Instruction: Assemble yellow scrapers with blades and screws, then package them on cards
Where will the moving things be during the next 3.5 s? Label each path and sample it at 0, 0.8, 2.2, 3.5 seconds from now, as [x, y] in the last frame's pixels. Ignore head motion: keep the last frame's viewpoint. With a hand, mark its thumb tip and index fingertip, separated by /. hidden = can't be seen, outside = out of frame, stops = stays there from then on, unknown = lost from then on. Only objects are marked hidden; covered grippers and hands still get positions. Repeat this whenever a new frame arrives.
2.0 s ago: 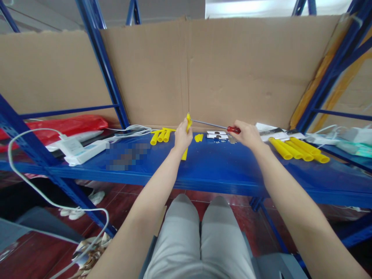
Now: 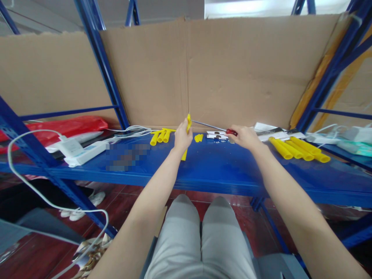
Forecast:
yellow plastic scraper: [187, 138] hidden [190, 147] [195, 152]
red-handled screwdriver: [225, 130] [224, 132] [236, 147] [236, 146]
right hand: [228, 133]/[227, 134] [225, 136]/[225, 136] [240, 149]/[238, 149] [235, 147]/[236, 146]

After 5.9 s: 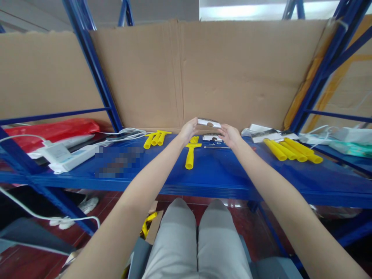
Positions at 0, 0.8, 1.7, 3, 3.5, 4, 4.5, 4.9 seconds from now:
yellow plastic scraper: [191, 154] [192, 155] [187, 144] hidden [201, 144] [208, 146] stops
black and white packaging card: [209, 123] [210, 128] [210, 129] [198, 139] [198, 138] [200, 136] [199, 137] [199, 140]
right hand: [219, 126]/[219, 124] [217, 131]/[219, 131] [217, 130]/[216, 130] [206, 138]/[207, 137] [206, 137]/[208, 137] [208, 135]/[209, 135] [200, 140]/[204, 134] [200, 141]/[204, 134]

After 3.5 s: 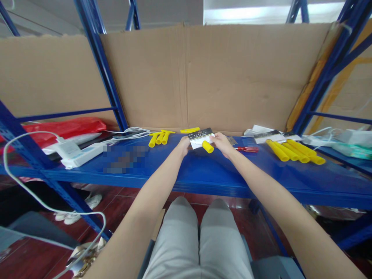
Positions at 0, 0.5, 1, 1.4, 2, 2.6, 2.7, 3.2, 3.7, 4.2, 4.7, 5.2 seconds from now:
yellow plastic scraper: [203, 143] [211, 145] [211, 146] [211, 147] [214, 150] [216, 150] [216, 150] [217, 149] [214, 150] stops
black and white packaging card: [201, 138] [204, 136] [203, 137] [202, 140] [203, 139] [205, 138] [206, 137] [209, 134] [204, 134] [202, 134] stops
left hand: [197, 135]/[198, 135] [202, 139]/[202, 138] [200, 139]/[201, 138] [193, 134]/[193, 132] [193, 134]/[195, 135] [195, 129]/[200, 135] [195, 127]/[201, 135] [208, 141]/[207, 139] [200, 137]/[201, 134] [198, 136]/[198, 134] [197, 137]/[197, 135] [197, 136]/[195, 133]

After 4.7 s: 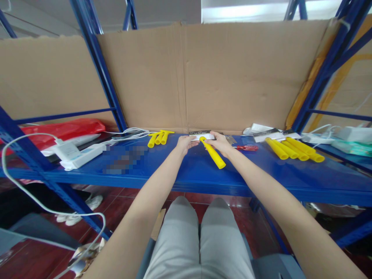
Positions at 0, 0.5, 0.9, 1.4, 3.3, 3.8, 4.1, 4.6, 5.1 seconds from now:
yellow plastic scraper: [212, 152] [212, 150] [211, 150] [214, 149] hidden [302, 146] [301, 146] [295, 144] [295, 144]
black and white packaging card: [201, 135] [200, 133] [199, 133] [199, 134] hidden [280, 134] [278, 133] [285, 134] [285, 134]
left hand: [196, 137]/[196, 135] [196, 136]/[194, 132] [195, 136]/[194, 133] [196, 134]/[194, 131] [199, 136]/[197, 136] [199, 141]/[200, 141] [191, 148]/[193, 147] [190, 147]/[190, 145] [168, 141]/[166, 137]

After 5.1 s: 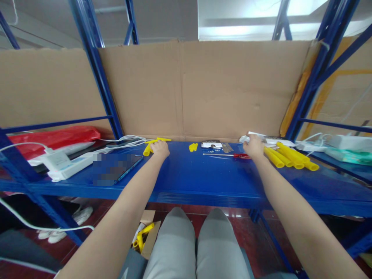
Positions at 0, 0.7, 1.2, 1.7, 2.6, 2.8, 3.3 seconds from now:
yellow plastic scraper: [162, 143] [169, 146] [175, 145] [180, 144] [189, 140] [189, 143] [189, 153]
left hand: [165, 149]/[163, 145] [172, 154]/[172, 148] unknown

